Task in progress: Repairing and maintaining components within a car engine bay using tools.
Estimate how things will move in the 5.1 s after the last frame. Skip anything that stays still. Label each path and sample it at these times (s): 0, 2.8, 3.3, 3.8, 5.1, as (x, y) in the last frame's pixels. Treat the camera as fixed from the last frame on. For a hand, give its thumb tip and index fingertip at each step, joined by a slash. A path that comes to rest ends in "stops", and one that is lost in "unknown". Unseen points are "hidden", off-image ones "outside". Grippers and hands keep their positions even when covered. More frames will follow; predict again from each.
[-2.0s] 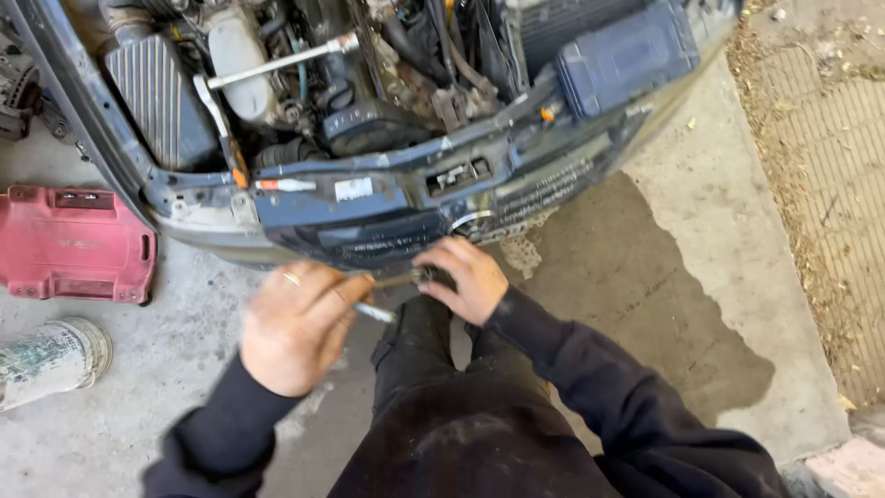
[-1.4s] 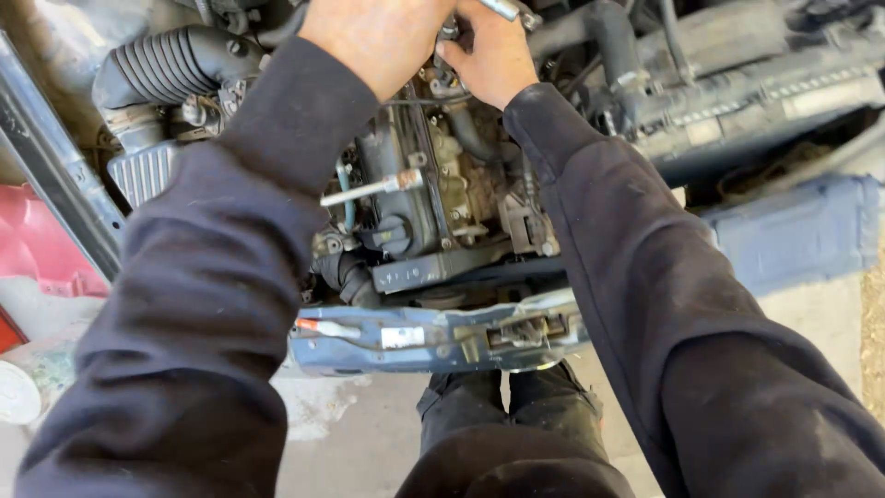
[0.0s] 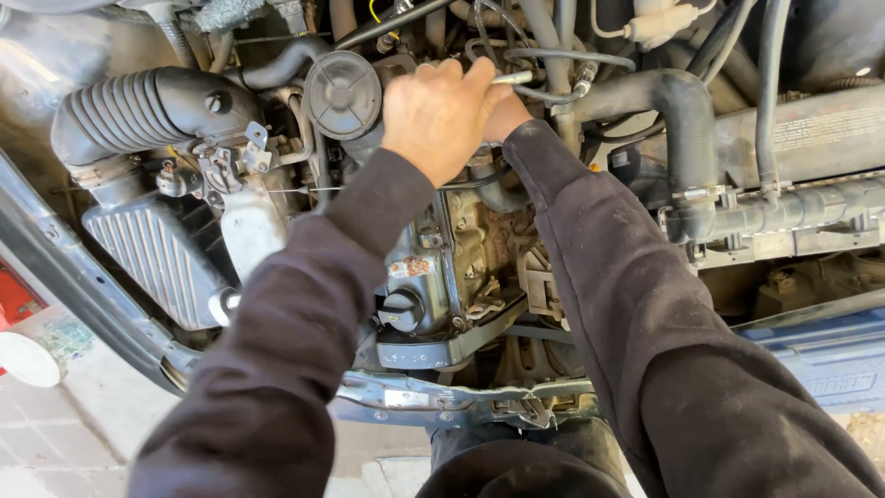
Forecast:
ratchet with orange-black handle and long extension: (232, 302) (232, 302) (232, 302) (271, 273) (340, 462)
T-handle spark plug socket wrench: (501, 80) hidden hidden hidden (438, 428)

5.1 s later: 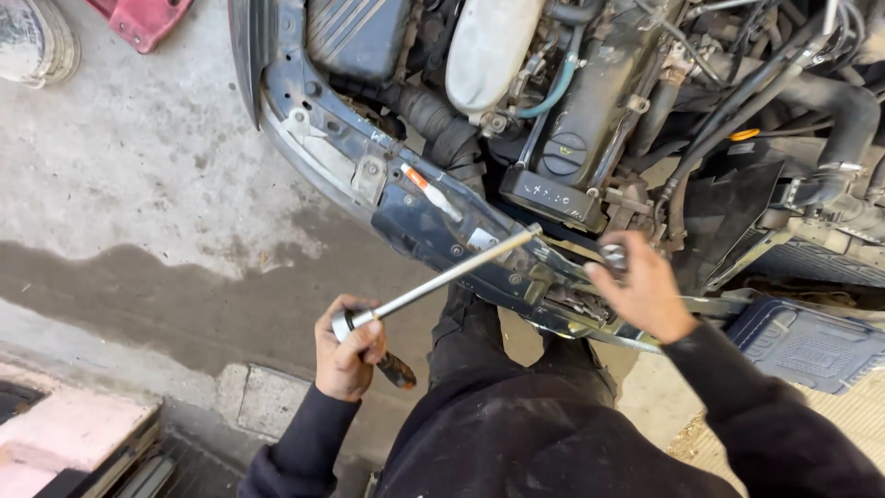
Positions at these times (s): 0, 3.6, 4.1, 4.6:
ratchet with orange-black handle and long extension: (422, 290) (486, 32) (424, 225) (456, 291)
T-handle spark plug socket wrench: (614, 260) hidden (647, 266) (632, 332)
left hand: (378, 322)/(373, 309) outside (412, 194)/(432, 200) (379, 280)/(383, 276)

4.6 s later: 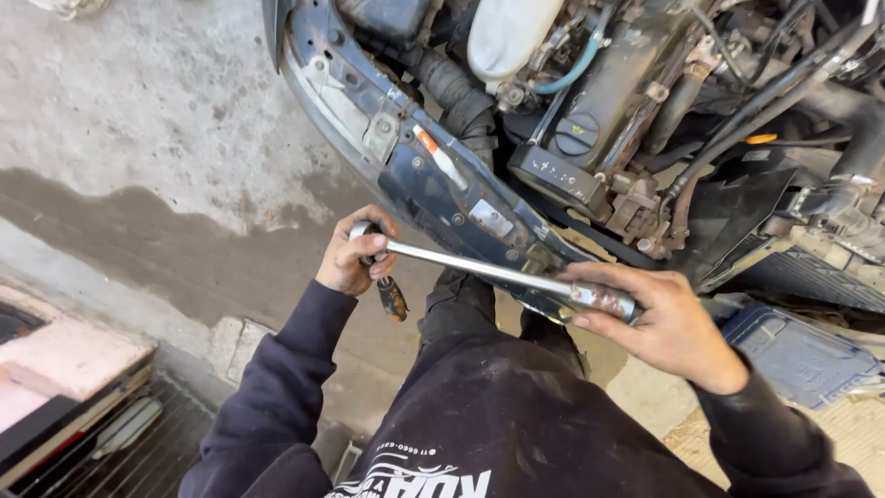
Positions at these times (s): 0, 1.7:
ratchet with orange-black handle and long extension: (456, 263) outside
T-handle spark plug socket wrench: (625, 308) outside
left hand: (376, 235)/(382, 233) outside
right hand: (575, 327)/(565, 270) outside

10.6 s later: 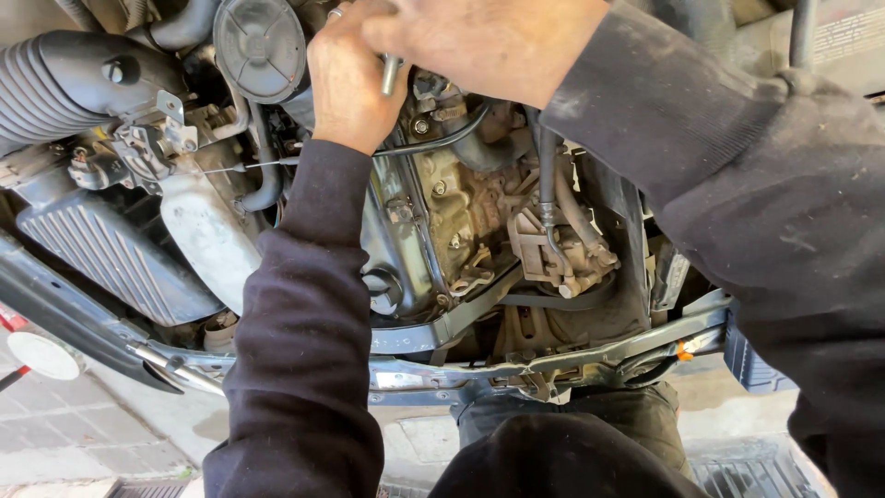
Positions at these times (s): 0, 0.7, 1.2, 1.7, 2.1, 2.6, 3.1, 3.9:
T-handle spark plug socket wrench: (391, 72) (408, 133) (422, 113) (436, 109) (438, 109) (430, 98) (446, 104) (433, 152)
left hand: (408, 47)/(397, 18) (459, 106)/(433, 92) (455, 98)/(434, 81) (462, 93)/(449, 71) (463, 100)/(453, 74) (458, 113)/(445, 78) (459, 110)/(454, 84) (459, 169)/(435, 140)
right hand: (397, 42)/(375, 27) (459, 137)/(460, 100) (457, 99)/(450, 80) (450, 93)/(444, 82) (451, 89)/(447, 77) (495, 103)/(476, 80) (494, 95)/(490, 94) (459, 94)/(446, 94)

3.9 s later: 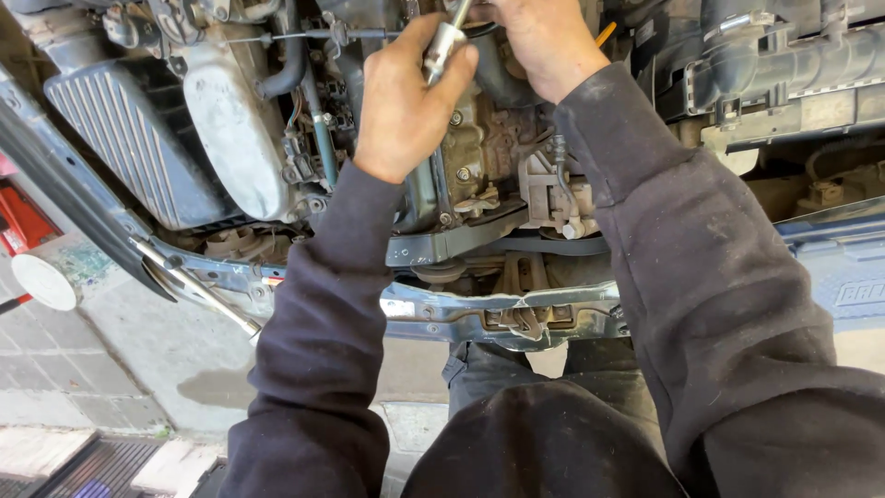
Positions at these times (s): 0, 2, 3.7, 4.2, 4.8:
ratchet with orange-black handle and long extension: (203, 292) (396, 298) (394, 263) (424, 270) (481, 199)
T-handle spark plug socket wrench: (444, 44) (468, 78) hidden hidden (488, 12)
left hand: (467, 53)/(446, 25) (408, 347)/(399, 314) (417, 300)/(427, 262) (485, 299)/(500, 291) (556, 271)/(572, 303)
right hand: outside (443, 28)/(453, 57) unknown

